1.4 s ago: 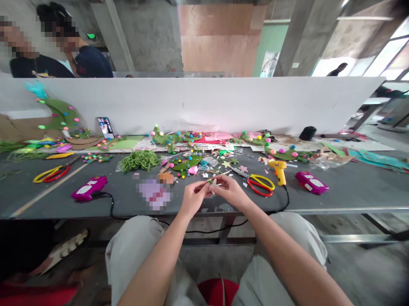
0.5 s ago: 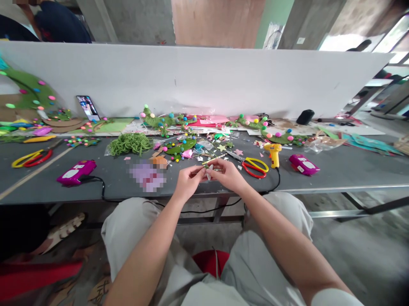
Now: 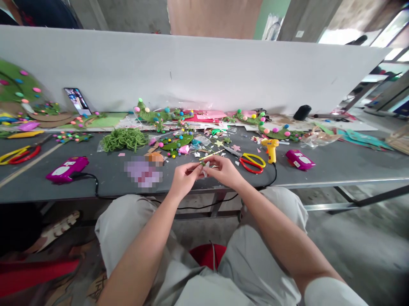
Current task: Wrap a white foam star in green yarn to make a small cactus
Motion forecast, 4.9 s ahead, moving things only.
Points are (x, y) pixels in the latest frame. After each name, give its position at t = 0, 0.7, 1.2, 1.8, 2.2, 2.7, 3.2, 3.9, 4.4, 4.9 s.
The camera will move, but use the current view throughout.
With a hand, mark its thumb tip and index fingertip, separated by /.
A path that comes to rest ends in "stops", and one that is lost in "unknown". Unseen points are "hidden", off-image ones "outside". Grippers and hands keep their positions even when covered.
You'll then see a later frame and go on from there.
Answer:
right hand: (204, 169)/(203, 163) (203, 166)/(203, 162) (205, 161)/(204, 163) (204, 161)/(204, 163) (215, 150)/(218, 161) (214, 154)/(216, 160) (201, 165)/(202, 166) (202, 165)/(204, 167) (202, 165)/(204, 168) (214, 150)/(214, 158)

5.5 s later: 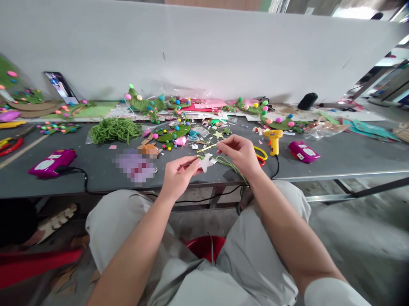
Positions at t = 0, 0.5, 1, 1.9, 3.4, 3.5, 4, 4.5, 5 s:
white foam star partly wrapped in green yarn: (205, 162) (205, 166) (205, 168) (201, 163) (205, 167) (205, 166) (212, 162) (214, 162) (204, 152)
green yarn strand: (229, 165) hidden hidden hidden (232, 166) (231, 160) (228, 151) (223, 144) (222, 148)
left hand: (202, 162)/(201, 159) (204, 164)/(205, 161) (204, 164)/(205, 162) (201, 160)/(199, 159) (203, 167)/(204, 165) (204, 167)/(204, 166) (209, 163)/(211, 162) (211, 162)/(215, 162) (200, 151)/(203, 152)
right hand: (217, 144)/(221, 149) (203, 159)/(203, 161) (200, 161)/(203, 162) (222, 136)/(224, 147) (229, 165)/(233, 165) (228, 159)/(232, 160) (227, 143)/(228, 148) (222, 133)/(226, 140) (233, 131)/(238, 135)

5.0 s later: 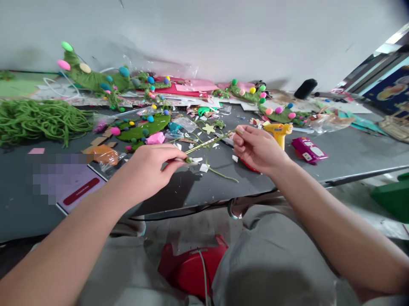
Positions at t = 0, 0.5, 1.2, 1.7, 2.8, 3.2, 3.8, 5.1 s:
white foam star partly wrapped in green yarn: (191, 162) (181, 152) (169, 143) (66, 87) (185, 148) (184, 148) (181, 147) (177, 144)
green yarn strand: (217, 153) (217, 170) (215, 166) (220, 163) (233, 169) (235, 173) (224, 172) (214, 177)
left hand: (184, 162)/(188, 161) (172, 154)/(177, 151) (162, 145)/(162, 137) (74, 94)/(62, 82) (190, 153)/(186, 145) (194, 154)/(186, 143) (191, 154)/(184, 143) (186, 148)/(178, 136)
right hand: (235, 128)/(241, 134) (228, 149)/(224, 135) (201, 148)/(194, 147) (208, 143)/(210, 149) (199, 145)/(202, 146) (195, 148)/(203, 148) (200, 142)/(202, 144) (189, 152)/(188, 153)

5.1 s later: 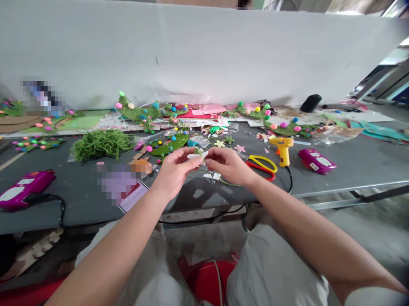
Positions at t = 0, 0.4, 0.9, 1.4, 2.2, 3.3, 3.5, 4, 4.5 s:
white foam star partly wrapped in green yarn: (197, 156) (194, 155) (195, 158) (200, 165) (207, 172) (199, 165) (200, 165) (206, 168) (196, 160)
green yarn strand: (224, 180) (224, 181) (208, 169) (210, 174) (231, 183) (208, 174) (209, 175) (229, 177) (200, 175)
left hand: (204, 159)/(197, 151) (200, 157)/(194, 151) (203, 160)/(197, 152) (209, 174)/(206, 165) (211, 178)/(209, 168) (208, 173)/(202, 164) (206, 171)/(202, 163) (208, 176)/(207, 165) (201, 161)/(196, 153)
right hand: (205, 162)/(204, 163) (205, 158)/(203, 165) (205, 164)/(201, 164) (209, 168)/(208, 171) (211, 171)/(214, 172) (209, 167)/(207, 170) (208, 167)/(210, 168) (209, 169)/(214, 170) (205, 167)/(204, 169)

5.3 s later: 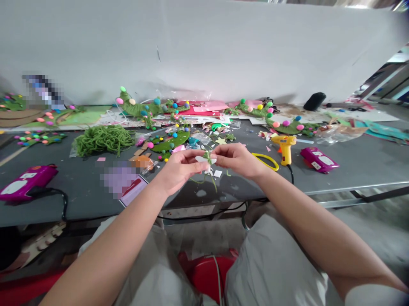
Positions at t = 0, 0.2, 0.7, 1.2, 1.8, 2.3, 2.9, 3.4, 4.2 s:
white foam star partly wrapped in green yarn: (206, 160) (201, 154) (202, 163) (207, 164) (196, 151) (201, 157) (208, 162) (198, 154) (205, 158)
green yarn strand: (212, 176) (212, 171) (210, 170) (212, 175) (202, 169) (205, 169) (211, 160) (203, 171) (204, 174)
left hand: (209, 165)/(205, 155) (206, 158)/(200, 149) (210, 169)/(209, 162) (210, 169)/(210, 158) (201, 154)/(196, 144) (207, 162)/(203, 155) (209, 167)/(207, 156) (203, 157)/(197, 149) (209, 164)/(205, 154)
right hand: (210, 161)/(212, 162) (206, 159)/(209, 161) (210, 160)/(209, 163) (215, 150)/(214, 152) (207, 157)/(205, 161) (210, 161)/(209, 164) (213, 160)/(215, 164) (208, 163)/(206, 168) (211, 156)/(212, 160)

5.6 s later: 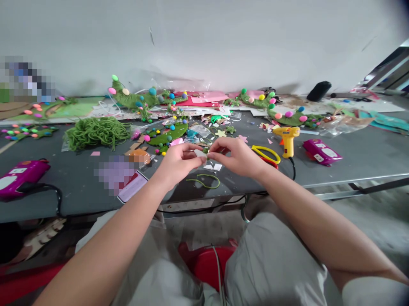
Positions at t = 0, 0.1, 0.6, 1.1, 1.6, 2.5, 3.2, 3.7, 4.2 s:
white foam star partly wrapped in green yarn: (201, 154) (203, 155) (207, 151) (198, 146) (192, 143) (196, 144) (194, 144) (196, 147) (199, 150)
left hand: (209, 160)/(203, 152) (210, 161)/(204, 152) (210, 156)/(204, 147) (204, 148)/(199, 142) (198, 147)/(193, 139) (201, 147)/(196, 140) (200, 147)/(194, 139) (205, 150)/(197, 143) (205, 154)/(201, 149)
right hand: (210, 155)/(211, 156) (209, 156)/(212, 157) (215, 154)/(213, 157) (207, 152)/(208, 153) (205, 173)/(207, 174) (207, 151)/(206, 147) (203, 151)/(205, 151) (200, 156)/(206, 159) (211, 159)/(209, 161)

